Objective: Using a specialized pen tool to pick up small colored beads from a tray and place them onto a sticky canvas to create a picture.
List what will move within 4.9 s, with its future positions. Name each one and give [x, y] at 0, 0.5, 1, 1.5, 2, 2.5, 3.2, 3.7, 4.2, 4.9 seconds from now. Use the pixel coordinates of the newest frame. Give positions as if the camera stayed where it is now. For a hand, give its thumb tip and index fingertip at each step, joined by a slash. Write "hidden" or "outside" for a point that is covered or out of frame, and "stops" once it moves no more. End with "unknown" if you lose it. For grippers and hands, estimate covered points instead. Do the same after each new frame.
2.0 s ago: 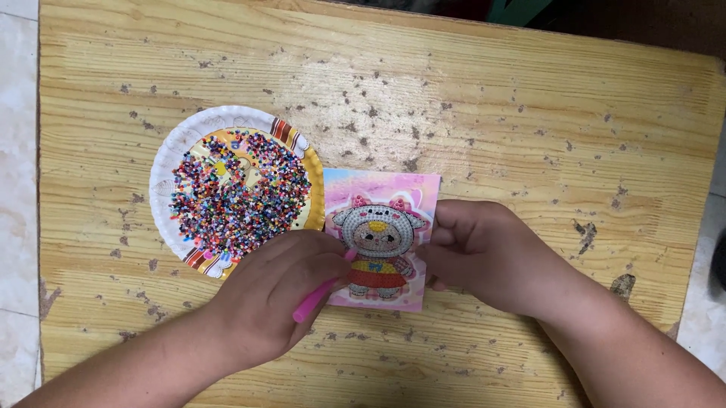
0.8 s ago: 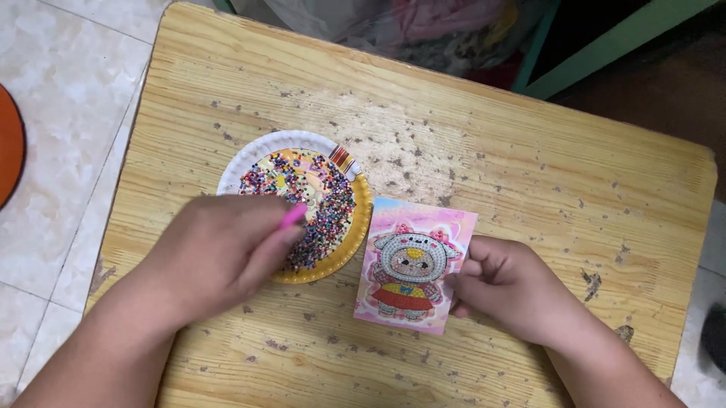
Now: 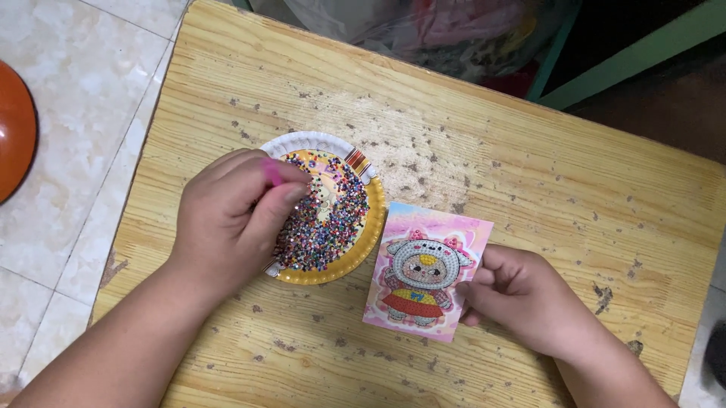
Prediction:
pink applicator pen: [273, 173] [300, 179] [308, 182] [312, 221] [382, 307] [383, 302] [365, 292] [377, 293] [377, 291] [321, 220]
left hand: [299, 183]/[303, 190] [319, 182]/[319, 171] [326, 186]/[328, 177] [328, 227]/[346, 216] [382, 309]/[404, 298] [391, 300]/[408, 292] [379, 293]/[391, 285] [385, 294]/[404, 283] [388, 293]/[408, 280] [341, 220]/[351, 218]
right hand: [458, 291]/[444, 284] [460, 291]/[449, 288] [460, 292]/[450, 287] [456, 290]/[440, 281] [453, 283]/[439, 283] [454, 287]/[431, 270] [456, 285]/[433, 272] [455, 285]/[433, 275] [454, 284]/[431, 271] [465, 279]/[454, 272]

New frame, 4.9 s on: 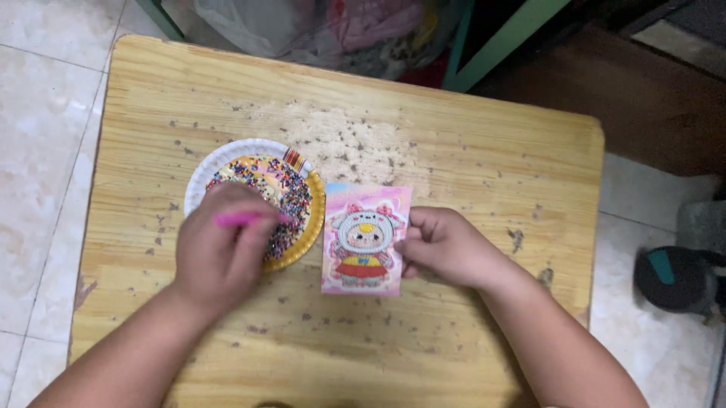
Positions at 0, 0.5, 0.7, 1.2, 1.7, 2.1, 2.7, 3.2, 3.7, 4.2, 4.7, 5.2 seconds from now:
pink applicator pen: [252, 219] [298, 266] [313, 272] [321, 258] [323, 256] [269, 242] [263, 233] [238, 207] [252, 203] [254, 205] [253, 207] [249, 202]
pink cartoon diamond painting card: [365, 240] [353, 237] [351, 237] [353, 235] [354, 234] [354, 236] [360, 242] [372, 245] [384, 229] stops
left hand: [268, 216]/[279, 213] [316, 268]/[320, 260] [329, 271]/[334, 260] [335, 255]/[337, 245] [336, 253]/[338, 244] [290, 239]/[292, 238] [266, 240]/[259, 245] [249, 207]/[260, 196] [263, 206]/[269, 191] [264, 208]/[270, 194] [265, 209]/[271, 195] [262, 203]/[267, 191]
right hand: [396, 248]/[387, 244] [386, 247]/[380, 244] [385, 247]/[382, 246] [388, 246]/[386, 245] [385, 246]/[386, 246] [386, 246]/[384, 247] [386, 248]/[377, 238] [397, 249]/[386, 236] [407, 235]/[395, 219] stops

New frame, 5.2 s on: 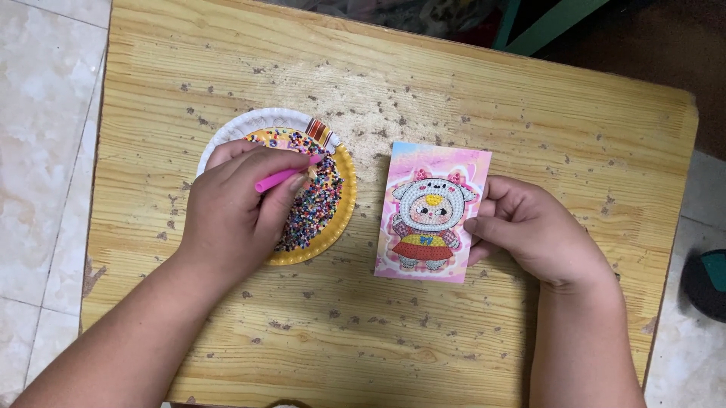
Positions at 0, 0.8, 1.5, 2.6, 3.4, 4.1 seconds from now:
pink applicator pen: [288, 173] [291, 177] [293, 183] [375, 249] [375, 247] [335, 242]
pink cartoon diamond painting card: [431, 212] [431, 211] [429, 211] [417, 213] [415, 213] [430, 211]
left hand: [303, 176]/[309, 162] [304, 180]/[311, 167] [306, 189]/[316, 176] [372, 254]/[394, 239] [374, 250]/[398, 237] [348, 248]/[360, 233]
right hand: [462, 225]/[447, 203] [463, 224]/[446, 202] [459, 223]/[443, 202] [452, 226]/[451, 226] [450, 226]/[449, 226] [461, 222]/[449, 200]

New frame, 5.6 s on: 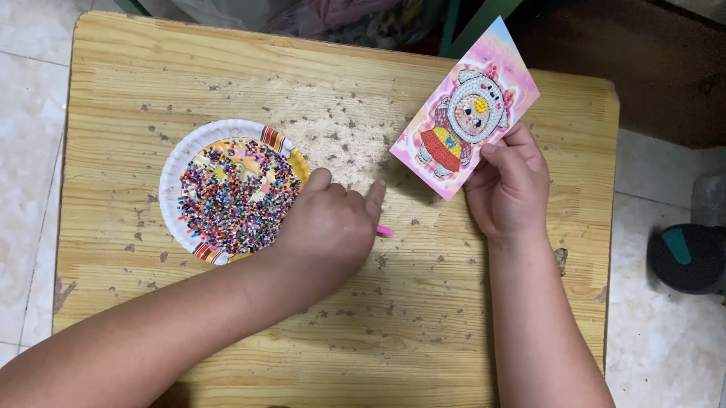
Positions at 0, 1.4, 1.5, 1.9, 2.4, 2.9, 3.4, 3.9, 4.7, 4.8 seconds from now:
pink applicator pen: [357, 223] [259, 205] [226, 198] [195, 173] [197, 168] [217, 192] [214, 187] [220, 188] [232, 168] [241, 181]
pink cartoon diamond painting card: [467, 117] [461, 117] [450, 124] [435, 146] [412, 170] [397, 177] stops
left hand: [358, 211]/[378, 188] [244, 205]/[255, 216] [216, 192]/[241, 171] [218, 164]/[196, 204] [221, 142]/[255, 158] [237, 168]/[267, 199] [231, 162]/[266, 188] [231, 155]/[273, 196] [246, 171]/[253, 171] [252, 177]/[264, 197]
right hand: [485, 143]/[493, 128] [478, 147]/[482, 122] [469, 152]/[473, 123] [461, 164]/[464, 148] [443, 183]/[440, 169] [428, 187]/[420, 170] [425, 186]/[421, 155] stops

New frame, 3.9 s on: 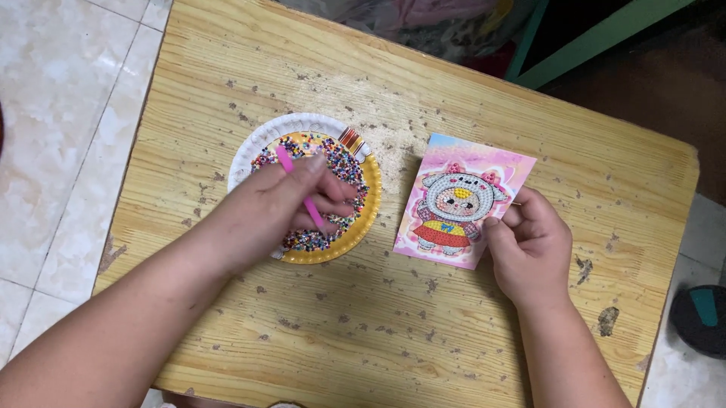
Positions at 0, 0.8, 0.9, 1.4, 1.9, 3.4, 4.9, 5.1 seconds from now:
pink applicator pen: [299, 186] [312, 166] [317, 180] [309, 163] [318, 166] [298, 157] [320, 170] [329, 185]
left hand: [321, 156]/[346, 202] [326, 173]/[331, 173] [329, 179]/[336, 202] [326, 165]/[328, 185] [331, 169]/[331, 175] [311, 155]/[320, 163] [330, 168]/[336, 175] [339, 186]/[354, 188]

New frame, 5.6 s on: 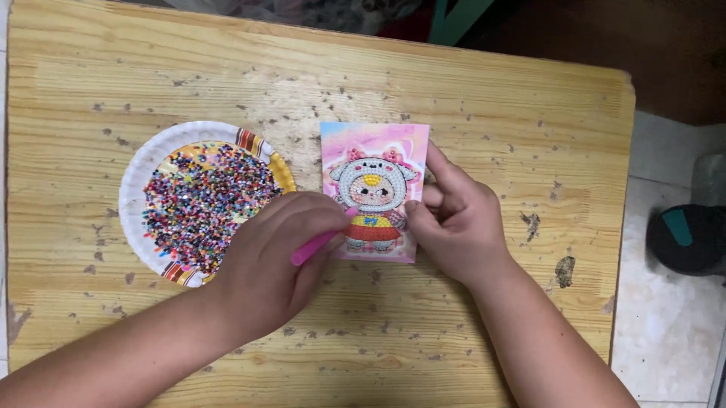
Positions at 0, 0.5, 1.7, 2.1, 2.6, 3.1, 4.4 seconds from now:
pink applicator pen: [323, 237] [328, 226] [263, 205] [115, 204] [137, 196] [137, 195] [160, 202]
pink cartoon diamond painting card: [372, 193] [371, 192] [371, 195] [351, 204] stops
left hand: [340, 241]/[351, 219] [338, 229]/[348, 214] [285, 209]/[293, 188] [144, 202]/[148, 184] [154, 196]/[165, 185] [152, 195]/[163, 187] [177, 198]/[198, 208]
right hand: [409, 202]/[418, 135] [410, 203]/[416, 134] [409, 205]/[415, 134] [416, 194]/[419, 140] [391, 259]/[383, 150] [389, 263]/[381, 158] [385, 263]/[376, 164]

